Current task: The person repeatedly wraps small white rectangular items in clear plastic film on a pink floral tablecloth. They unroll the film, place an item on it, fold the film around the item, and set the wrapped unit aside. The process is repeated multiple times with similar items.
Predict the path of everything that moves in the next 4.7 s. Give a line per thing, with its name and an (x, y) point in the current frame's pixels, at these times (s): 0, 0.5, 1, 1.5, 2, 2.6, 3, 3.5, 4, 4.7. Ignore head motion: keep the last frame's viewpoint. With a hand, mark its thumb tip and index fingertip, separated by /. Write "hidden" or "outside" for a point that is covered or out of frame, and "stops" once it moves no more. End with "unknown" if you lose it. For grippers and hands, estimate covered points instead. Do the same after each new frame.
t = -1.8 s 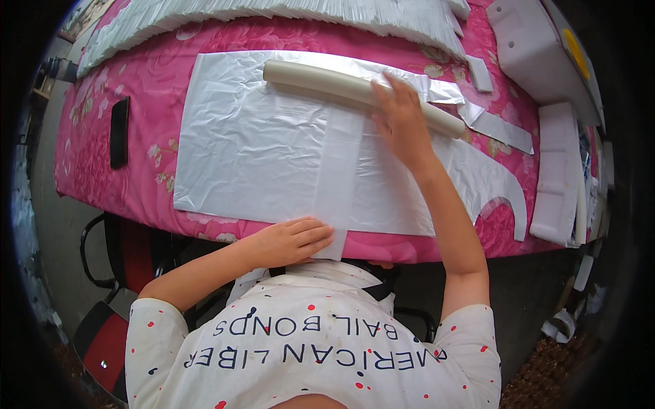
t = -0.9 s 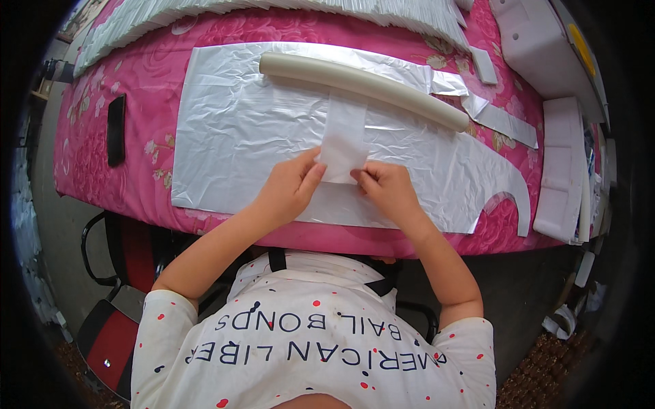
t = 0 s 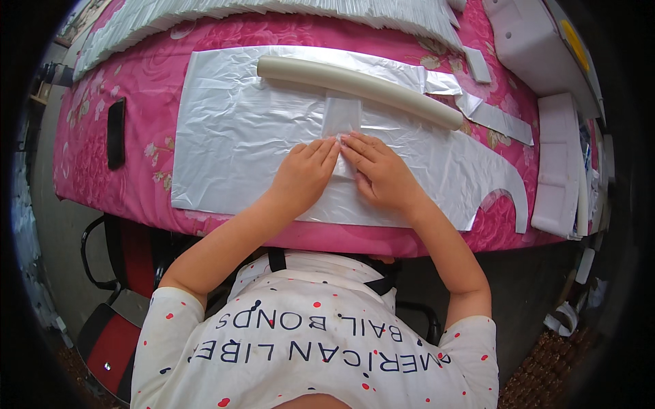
off-white plastic pipe: (362, 85) (362, 85) (362, 85) (362, 85) (362, 85) (362, 85) (362, 85) (359, 110) (385, 154) (395, 161)
white plastic apron 1: (343, 138) (338, 177) (338, 152) (348, 151) (311, 221) (449, 115) (475, 65) (481, 66) stops
white plastic apron 2: (292, 135) (292, 135) (292, 135) (292, 135) (292, 135) (292, 135) (292, 135) (292, 135) (360, 145) (414, 158)
left hand: (323, 167)/(336, 143) (314, 212)/(335, 191) (324, 163)/(308, 130) (361, 192)/(343, 128) (299, 252)/(314, 202) (297, 229)/(293, 181) (300, 230)/(300, 184) (335, 199)/(338, 147) (393, 210)/(402, 156) (392, 192)/(391, 175)
right hand: (358, 173)/(345, 148) (357, 200)/(348, 192) (351, 158)/(357, 171) (349, 157)/(357, 169) (355, 213)/(357, 202) (434, 116)/(436, 103) (479, 81)/(475, 73) (396, 156)/(403, 128) (495, 187)/(503, 173) (379, 231)/(384, 210)

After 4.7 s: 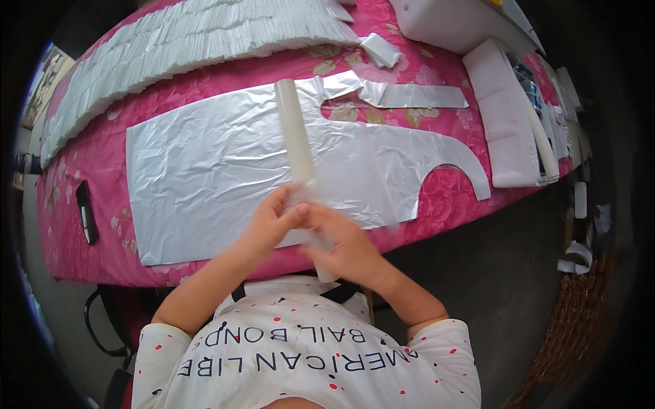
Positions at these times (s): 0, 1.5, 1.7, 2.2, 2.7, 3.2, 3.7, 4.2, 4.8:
off-white plastic pipe: (304, 176) (313, 178) (315, 177) (315, 177) (315, 177) (313, 177) (270, 182) (166, 204) (162, 201)
white plastic apron 2: (281, 174) (251, 171) (253, 168) (244, 170) (239, 170) (220, 174) (227, 176) (168, 200) (166, 182)
left hand: (306, 207)/(308, 189) (305, 201)/(300, 165) (306, 201)/(301, 165) (307, 203)/(301, 166) (315, 200)/(310, 164) (277, 104)/(286, 100) (201, 130)/(209, 122) (155, 270)/(145, 254) (169, 295)/(193, 257)
right hand: (303, 246)/(299, 225) (306, 141)/(330, 165) (326, 89)/(316, 97) (451, 46)/(438, 29) (162, 192)/(160, 164) (322, 184)/(319, 158) (241, 224)/(228, 189) (166, 220)/(150, 199) (134, 162)/(141, 158)

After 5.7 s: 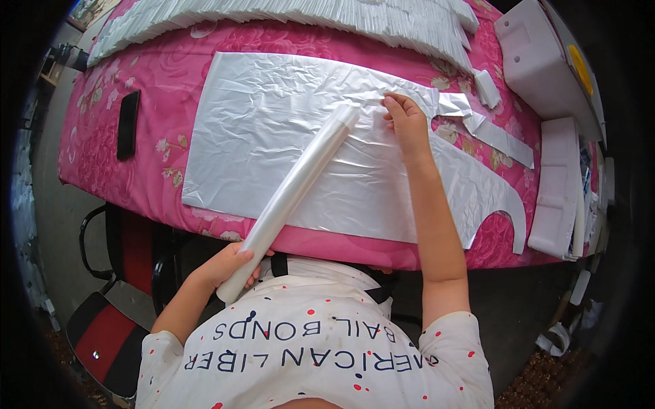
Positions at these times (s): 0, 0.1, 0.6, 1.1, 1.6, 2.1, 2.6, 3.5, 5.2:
off-white plastic pipe: (290, 197) (290, 197) (287, 211) (318, 251) (339, 179) (344, 183) (383, 194) (374, 106) (374, 106)
white plastic apron 2: (301, 180) (302, 179) (313, 174) (369, 147) (345, 160) (343, 156) (344, 160) (338, 181) (356, 155)
left hand: (255, 251)/(270, 255) (253, 252)/(271, 257) (250, 263)/(268, 262) (240, 287)/(252, 265) (317, 262)/(339, 224) (325, 269)/(345, 230) (325, 259)/(346, 235) (304, 256)/(322, 248) (328, 181)/(345, 160)
right hand: (383, 99)/(383, 98) (372, 104)/(368, 105) (373, 101)/(374, 106) (425, 84)/(425, 85) (379, 91)/(378, 91) (353, 198)/(351, 166) (398, 214)/(398, 186) (354, 226)/(334, 205) (369, 175)/(356, 159)

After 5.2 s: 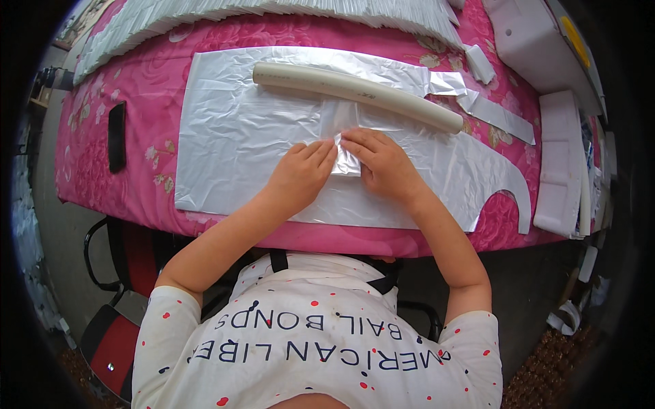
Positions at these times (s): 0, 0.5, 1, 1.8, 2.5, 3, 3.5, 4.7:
white plastic apron 2: (346, 143) (336, 157) (335, 178) (337, 181) (336, 191) (339, 169) (338, 165) hidden
left hand: (319, 173)/(335, 149) (313, 198)/(327, 173) (321, 215)/(332, 208) (320, 227)/(329, 220) (315, 216)/(331, 205) (315, 196)/(319, 162) (319, 172)/(310, 129) (259, 258)/(262, 246)
right hand: (361, 162)/(345, 147) (355, 184)/(350, 174) (356, 219)/(353, 215) (353, 216)/(346, 204) (355, 215)/(346, 203) (353, 192)/(352, 190) (349, 172)/(353, 183) (282, 193)/(300, 142)

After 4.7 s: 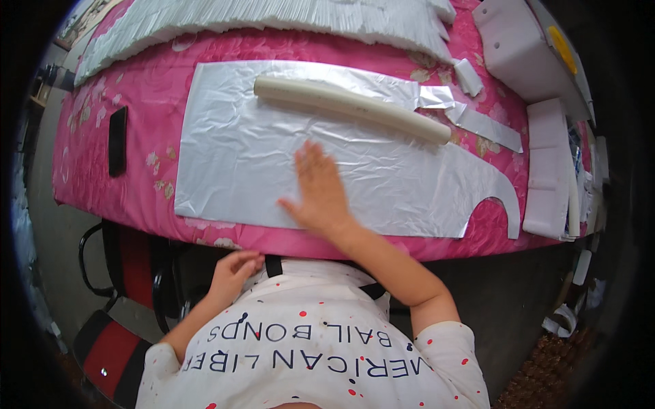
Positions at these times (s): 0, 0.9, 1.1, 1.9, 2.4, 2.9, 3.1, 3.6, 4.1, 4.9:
off-white plastic pipe: (355, 105) (355, 105) (355, 105) (352, 158) (385, 169) (390, 171) (391, 171) (380, 175) (386, 180) (392, 176)
white plastic apron 2: hidden (469, 76) (463, 79) (481, 83) stops
white plastic apron 3: (289, 148) (289, 148) (289, 148) (289, 148) (399, 160) (405, 164) (339, 165) (324, 143) (330, 138) (321, 143)
left hand: (255, 265)/(259, 253) (276, 245)/(275, 219) (277, 243)/(277, 216) (358, 213)/(356, 155) (394, 221)/(403, 173) (386, 204)/(387, 183) (291, 169)/(294, 167) (284, 163)/(294, 134) (367, 196)/(373, 161) (368, 196)/(375, 160)
right hand: (279, 201)/(297, 152) (472, 77)/(472, 76) (470, 78)/(478, 76) (377, 220)/(382, 189) (507, 205)/(510, 198) (386, 225)/(392, 210) (363, 249)/(373, 231) (361, 263)/(378, 260) (368, 254)/(380, 254) (520, 108)/(514, 98)

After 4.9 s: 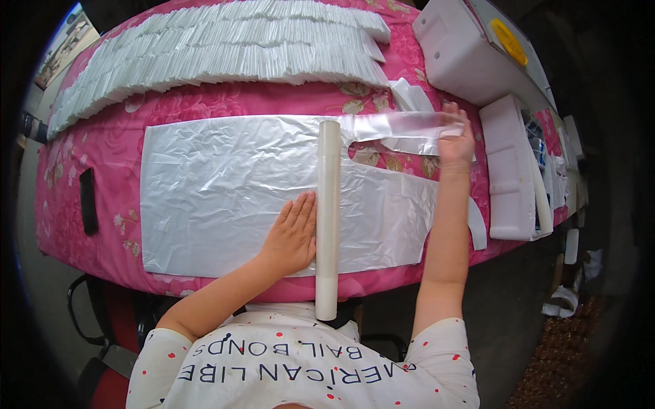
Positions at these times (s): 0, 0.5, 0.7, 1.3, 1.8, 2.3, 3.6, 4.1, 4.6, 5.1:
off-white plastic pipe: (327, 219) (327, 219) (327, 219) (327, 215) (330, 211) (328, 215) (195, 223) (152, 220) (177, 219) (223, 229)
white plastic apron 3: (258, 194) (253, 180) (244, 192) (225, 198) (235, 198) (233, 206) (159, 233) (136, 213) (151, 214) (212, 209)
left hand: (314, 237)/(315, 202) (313, 234)/(313, 200) (315, 235)/(317, 199) (305, 175)/(315, 147) (310, 172)/(309, 139) (305, 235)/(310, 203) (173, 309)/(159, 280) (184, 292)/(161, 267) (192, 311)/(212, 278) (208, 275)/(228, 279)
right hand: (466, 116)/(459, 107) (191, 165)/(189, 141) (162, 201)/(162, 174) (312, 290)/(336, 246) (322, 291)/(348, 249) (323, 291)/(346, 250) (209, 236)/(192, 212) (137, 213)/(145, 177) (156, 188)/(169, 166) (211, 197)/(224, 181)

